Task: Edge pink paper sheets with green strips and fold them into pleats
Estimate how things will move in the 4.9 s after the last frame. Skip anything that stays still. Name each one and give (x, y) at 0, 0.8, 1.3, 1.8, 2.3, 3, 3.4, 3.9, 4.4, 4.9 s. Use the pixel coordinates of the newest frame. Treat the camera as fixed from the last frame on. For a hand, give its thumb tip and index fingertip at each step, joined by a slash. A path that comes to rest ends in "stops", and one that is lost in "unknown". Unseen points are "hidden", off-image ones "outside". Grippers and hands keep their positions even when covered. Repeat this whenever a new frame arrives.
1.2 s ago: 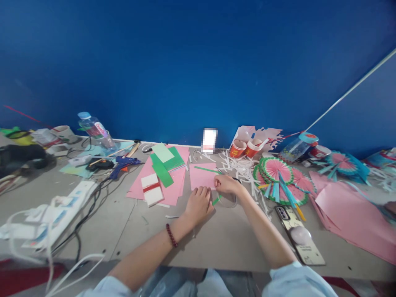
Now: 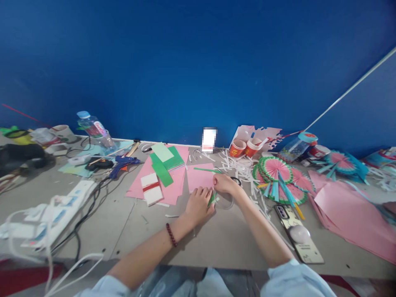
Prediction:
roll of double-sided tape: (225, 200) (224, 198) (225, 198) (224, 197) (227, 193) (228, 187) (228, 188) (228, 188) (228, 188) (224, 190)
left hand: (214, 204)/(214, 191) (216, 204)/(216, 192) (216, 203)/(216, 190) (217, 202)/(218, 191) (216, 202)/(219, 192) (217, 201)/(220, 191) (217, 201)/(221, 190) (217, 201)/(221, 190) (219, 200)/(221, 189) (214, 190)/(216, 187)
right hand: (216, 187)/(214, 185) (216, 187)/(215, 186) (218, 185)/(216, 185) (221, 202)/(223, 200) (230, 196)/(226, 197) (222, 182)/(223, 185) (220, 182)/(221, 182) (221, 182)/(222, 184) (222, 183)/(226, 188) (221, 185)/(226, 193)

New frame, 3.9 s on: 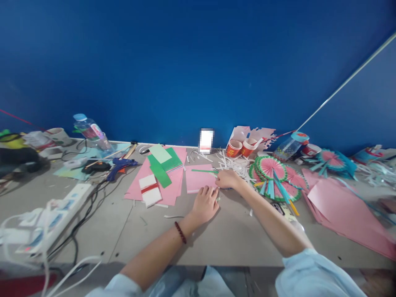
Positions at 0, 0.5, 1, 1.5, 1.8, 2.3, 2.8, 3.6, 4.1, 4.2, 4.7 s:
small pink paper sheet: (201, 178) (200, 178) (201, 178) (207, 177) (207, 177) (210, 176) (210, 176) (199, 172) (207, 177) stops
roll of double-sided tape: (226, 187) (226, 188) (222, 190) (221, 195) (220, 195) (216, 195) (213, 199) (205, 192) (208, 196) (208, 197) (206, 199)
black-handled scissors: (231, 180) (231, 180) (231, 180) (231, 180) (231, 180) (231, 180) (231, 180) (231, 181) (236, 180) (238, 180) (241, 204)
green paper strip: (204, 171) (204, 171) (208, 171) (220, 172) (223, 175) stops
left hand: (215, 201)/(219, 189) (217, 199)/(218, 189) (212, 190)/(214, 187) (212, 192)/(217, 188) (210, 191)/(216, 186) (207, 188)/(210, 182) (212, 185)/(213, 187) (200, 177)/(203, 186) (205, 180)/(202, 191) stops
right hand: (218, 182)/(219, 184) (220, 183)/(223, 188) (219, 184)/(224, 192) (221, 190)/(218, 194) (219, 190)/(216, 191) (217, 191)/(215, 187) (213, 191)/(211, 186) (232, 183)/(230, 181) (232, 181)/(235, 182) (234, 180)/(237, 181) (239, 208)/(239, 207)

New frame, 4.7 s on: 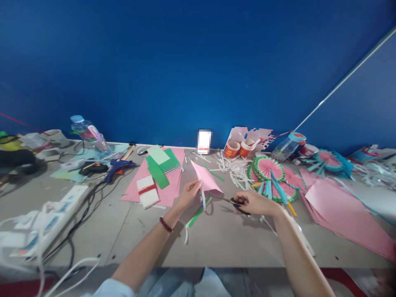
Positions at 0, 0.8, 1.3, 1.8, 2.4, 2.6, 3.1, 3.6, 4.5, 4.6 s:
black-handled scissors: (238, 205) (231, 203) (230, 201) (228, 199) (228, 199) (228, 199) (228, 199) (228, 200) (230, 200) (232, 202)
left hand: (202, 180)/(198, 191) (204, 182)/(195, 193) (206, 183)/(197, 195) (206, 185)/(196, 196) (208, 186)/(198, 197) (208, 186)/(198, 197) (208, 186)/(199, 198) (207, 186)/(200, 198) (206, 183)/(197, 194) (205, 182)/(198, 194)
right hand: (236, 209)/(237, 208) (233, 207)/(233, 207) (230, 206)/(230, 207) (230, 203)/(227, 208) (230, 203)/(226, 207) (230, 203)/(227, 208) (230, 203)/(226, 207) (230, 203)/(227, 208) (233, 206)/(229, 209) (234, 207)/(231, 209)

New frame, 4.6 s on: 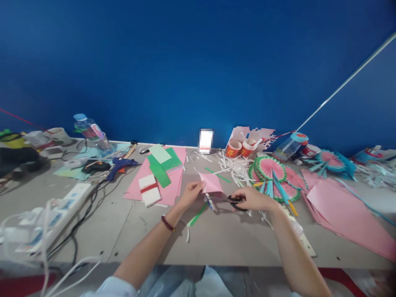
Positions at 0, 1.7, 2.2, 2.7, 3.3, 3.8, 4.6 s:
small pink paper sheet: (211, 183) (210, 180) (200, 172) (206, 173) (204, 176) (204, 175) (218, 184)
roll of double-sided tape: (210, 202) (206, 199) (227, 187) (228, 167) (227, 171) stops
black-handled scissors: (234, 201) (223, 202) (242, 190) (235, 167) (231, 167) (227, 169) hidden
left hand: (207, 182)/(199, 193) (199, 177)/(201, 181) (200, 178)/(197, 189) (208, 184)/(204, 176) (210, 185)/(203, 175) (209, 185)/(201, 170) (215, 197)/(215, 181)
right hand: (236, 206)/(232, 208) (212, 206)/(219, 201) (235, 191)/(240, 187) (232, 168)/(232, 169) (234, 170)/(236, 169) (227, 172)/(231, 172) (208, 161)/(206, 163)

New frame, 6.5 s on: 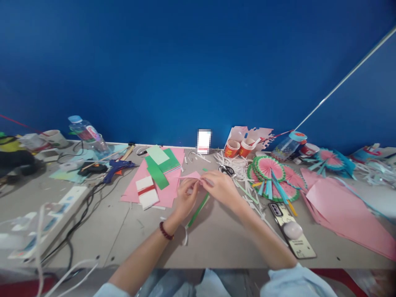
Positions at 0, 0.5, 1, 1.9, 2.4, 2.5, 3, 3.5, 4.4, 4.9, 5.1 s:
small pink paper sheet: (194, 179) (193, 177) (193, 178) (197, 178) (219, 185) (220, 186) (220, 188) (219, 186) (222, 190) (231, 198) (225, 208)
long white tape backing strip: hidden hidden hidden (204, 176) (222, 158) (220, 156) (190, 134) (175, 156) hidden hidden hidden
left hand: (199, 182)/(201, 184) (200, 183)/(202, 185) (199, 182)/(202, 185) (201, 185)/(204, 186) (214, 202)/(217, 203) (215, 203)/(218, 205) (217, 205)/(220, 208) (214, 198)/(216, 202) (216, 202)/(220, 205) (205, 201)/(209, 198) (196, 192)/(201, 189)
right hand: (203, 180)/(200, 183) (203, 181)/(200, 185) (203, 181)/(199, 185) (209, 175)/(205, 176) (223, 150)/(223, 152) (220, 145)/(221, 147) (198, 124)/(196, 125) (179, 153)/(182, 155) (231, 191)/(228, 193) (243, 194)/(241, 185) (236, 201)/(234, 191)

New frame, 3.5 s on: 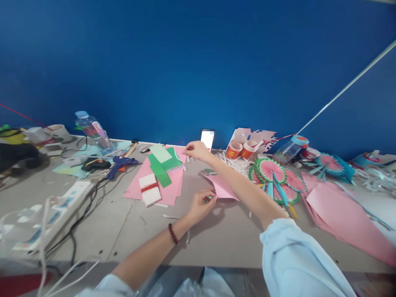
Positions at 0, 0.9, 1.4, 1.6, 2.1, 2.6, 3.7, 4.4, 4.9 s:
small pink paper sheet: (222, 186) (225, 190) (233, 199) (226, 209) (220, 202) (216, 201) (205, 185) stops
short white tape strip: hidden hidden hidden hidden (192, 209) (191, 208) (191, 198) (207, 202) (202, 190)
left hand: (216, 197)/(218, 202) (219, 202)/(223, 205) (207, 200)/(211, 198) (198, 191)/(203, 188) (189, 182)/(194, 180) (191, 218)/(193, 209) (193, 200)/(201, 196) (193, 189)/(197, 185) (201, 192)/(202, 187)
right hand: (183, 152)/(185, 154) (234, 191)/(230, 194) (245, 195)/(243, 186) (238, 202)/(236, 192) (234, 199)/(233, 190) (230, 198)/(229, 187) (212, 178)/(212, 174) (207, 195)/(207, 195) (204, 189)/(205, 190)

